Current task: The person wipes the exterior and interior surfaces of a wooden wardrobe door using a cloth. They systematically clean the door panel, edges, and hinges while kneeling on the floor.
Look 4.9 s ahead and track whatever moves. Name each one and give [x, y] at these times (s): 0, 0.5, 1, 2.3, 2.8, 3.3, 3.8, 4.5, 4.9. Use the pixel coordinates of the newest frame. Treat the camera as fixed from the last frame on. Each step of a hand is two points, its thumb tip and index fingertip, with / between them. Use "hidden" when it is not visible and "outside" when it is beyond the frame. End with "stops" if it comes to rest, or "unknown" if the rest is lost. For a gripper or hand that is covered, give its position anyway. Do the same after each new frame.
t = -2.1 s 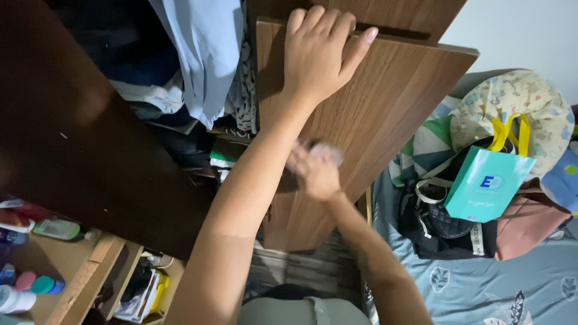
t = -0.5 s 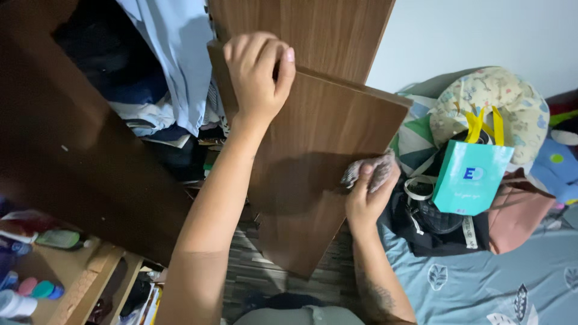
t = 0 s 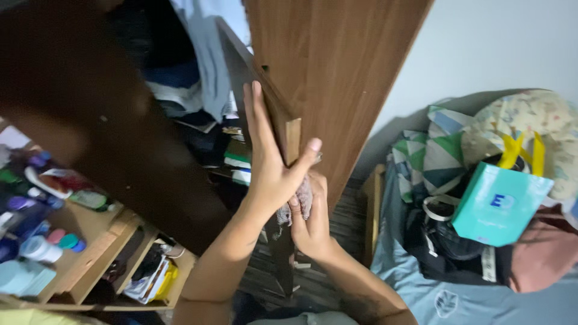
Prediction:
wood-grain door panel with metal hinges: [275, 172] [223, 167] [228, 181] [310, 169] [323, 151] [322, 139] [317, 149] [319, 154] [316, 149]
grey-mauve cleaning cloth: [298, 200] [310, 140] [269, 125] [386, 143] [396, 130] [393, 127] [404, 67] [389, 81] [309, 52]
left hand: [319, 141]/[253, 87] [233, 141]/[205, 104] [182, 166]/[186, 155] [260, 80]/[264, 77] [274, 67]/[253, 49] [292, 111]/[250, 98] [290, 117]/[258, 103] [295, 126]/[268, 107] [291, 123]/[267, 105]
right hand: [293, 196]/[302, 174] [314, 134]/[319, 122] [272, 98]/[261, 96] [389, 127]/[387, 123] [395, 114]/[394, 109] [389, 114]/[393, 114] [372, 63]/[422, 45] [371, 77]/[404, 53] [286, 65]/[288, 29]

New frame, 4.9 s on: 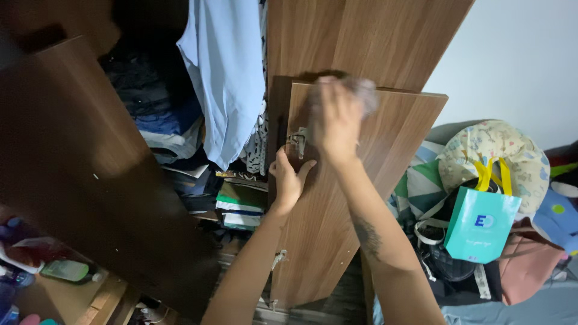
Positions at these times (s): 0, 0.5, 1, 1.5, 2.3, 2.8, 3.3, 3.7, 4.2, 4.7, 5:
wood-grain door panel with metal hinges: [339, 185] [340, 191] [342, 189] [344, 188] [347, 185] [344, 189] [347, 190] [353, 180] [351, 177] [352, 178] [348, 175]
grey-mauve cleaning cloth: [343, 101] [366, 111] [368, 143] [334, 169] [324, 176] [308, 139] [326, 158] [321, 154] [315, 155] [349, 197] [417, 126]
left hand: [313, 162]/[288, 145] [312, 164]/[290, 146] [313, 164]/[288, 146] [295, 155]/[288, 144] [298, 155]/[287, 144] [298, 156]/[291, 142] [300, 155]/[292, 145] [298, 153]/[292, 142] [291, 151]/[299, 145] [305, 154]/[297, 146] [303, 157]/[294, 148]
right hand: [320, 112]/[326, 82] [346, 120]/[349, 90] [348, 141]/[366, 121] [328, 179]/[313, 159] [316, 191]/[306, 174] [305, 147]/[302, 131] [327, 156]/[332, 147] [308, 169]/[308, 149] [303, 172]/[296, 155] [342, 213]/[335, 195] [382, 136]/[412, 113]

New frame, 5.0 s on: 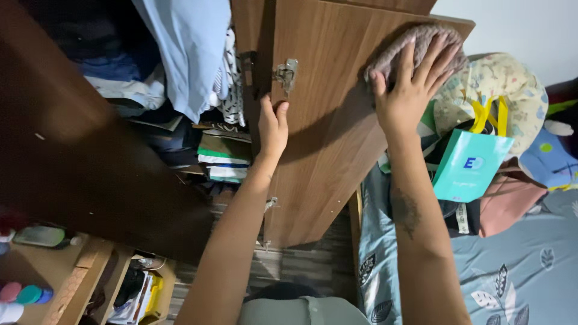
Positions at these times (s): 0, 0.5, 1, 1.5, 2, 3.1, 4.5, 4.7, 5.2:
wood-grain door panel with metal hinges: [334, 122] [332, 129] [329, 136] [327, 136] [329, 150] [321, 155] [340, 155] [335, 154] [342, 140]
grey-mauve cleaning cloth: [415, 59] [355, 171] [399, 81] [426, 35] [332, 23] [437, 15] [410, 37] [463, 42] [416, 120]
left hand: [284, 103]/[273, 94] [285, 107]/[270, 97] [285, 108]/[269, 99] [282, 112]/[267, 102] [281, 111]/[271, 105] [277, 121]/[266, 113] [322, 17]/[313, 31] [326, 12]/[313, 32] [319, 7]/[305, 27]
right hand: [374, 74]/[411, 42] [336, 178]/[354, 167] [348, 91]/[391, 66] [366, 55]/[398, 17] [290, 47]/[304, 12] [419, 22]/[438, 7] [370, 44]/[388, 27] [441, 49]/[469, 31] [409, 115]/[426, 105]

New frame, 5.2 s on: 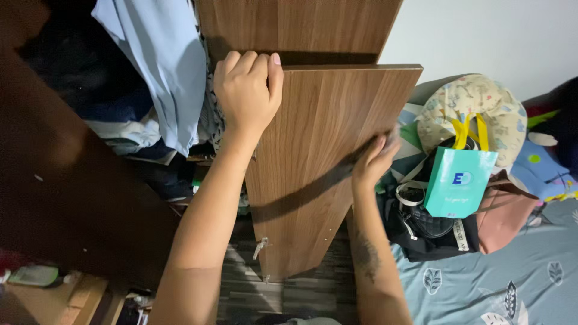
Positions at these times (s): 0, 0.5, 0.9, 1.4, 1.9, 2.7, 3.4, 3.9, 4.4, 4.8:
grey-mauve cleaning cloth: [388, 143] [356, 196] [394, 120] [375, 157] [361, 193] [377, 165] [394, 143] [318, 200] [339, 124] [311, 144]
right hand: [381, 138]/[396, 128] [358, 193]/[357, 185] [395, 113]/[392, 108] [375, 152]/[375, 144] [363, 185]/[353, 189] [375, 157]/[376, 149] [378, 143]/[406, 131] [300, 209]/[308, 192] [306, 137]/[316, 115] [285, 158]/[292, 134]

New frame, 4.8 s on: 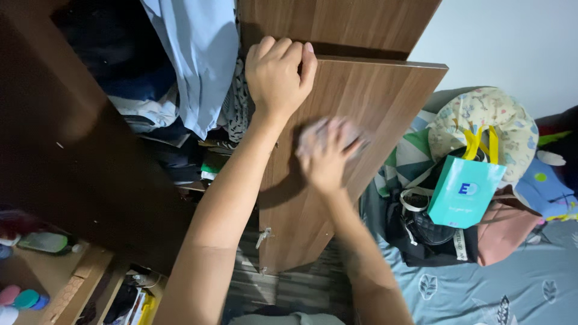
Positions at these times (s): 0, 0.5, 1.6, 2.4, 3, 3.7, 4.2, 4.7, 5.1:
grey-mauve cleaning cloth: [330, 140] [331, 147] [371, 61] [325, 60] [291, 59] [307, 142] [314, 124] [279, 85] [314, 133]
left hand: [310, 45]/[298, 62] [314, 46]/[303, 62] [314, 49]/[305, 64] [266, 130]/[272, 130] [261, 128]/[269, 129] [256, 130]/[269, 128] [259, 133]/[269, 128] [250, 131]/[264, 126] [253, 129]/[266, 125]
right hand: [302, 151]/[312, 128] [308, 165]/[308, 143] [339, 49]/[357, 47] [281, 54]/[307, 46] [262, 86]/[261, 54] [288, 164]/[280, 146] [298, 146]/[285, 124] [280, 118]/[251, 107] [295, 150]/[292, 131]

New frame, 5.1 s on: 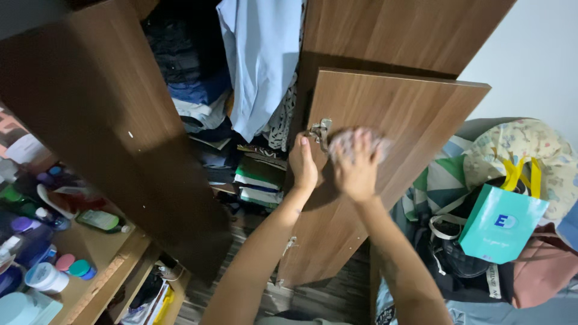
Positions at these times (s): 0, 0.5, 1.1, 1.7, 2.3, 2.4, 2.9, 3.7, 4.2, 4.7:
wood-grain door panel with metal hinges: [359, 172] [358, 178] [359, 185] [361, 179] [362, 170] [361, 171] [366, 166] [366, 163] [366, 164] [368, 157]
grey-mauve cleaning cloth: [358, 147] [365, 153] [329, 82] [339, 94] [330, 79] [327, 79] [307, 150] [297, 162] [291, 205] [304, 162]
left hand: [303, 138]/[313, 136] [301, 142]/[311, 137] [309, 134]/[300, 119] [345, 76]/[342, 59] [339, 98]/[308, 68] [333, 87]/[316, 64] [309, 146]/[310, 142] [309, 160]/[306, 158] [303, 204]/[294, 202] [318, 160]/[305, 160]
right hand: [337, 162]/[337, 143] [356, 158]/[356, 153] [322, 90]/[332, 56] [354, 70]/[371, 78] [351, 67]/[374, 79] [353, 68]/[373, 79] [357, 66]/[375, 80] [361, 66]/[374, 80] [364, 64]/[374, 78] [367, 65]/[376, 74]

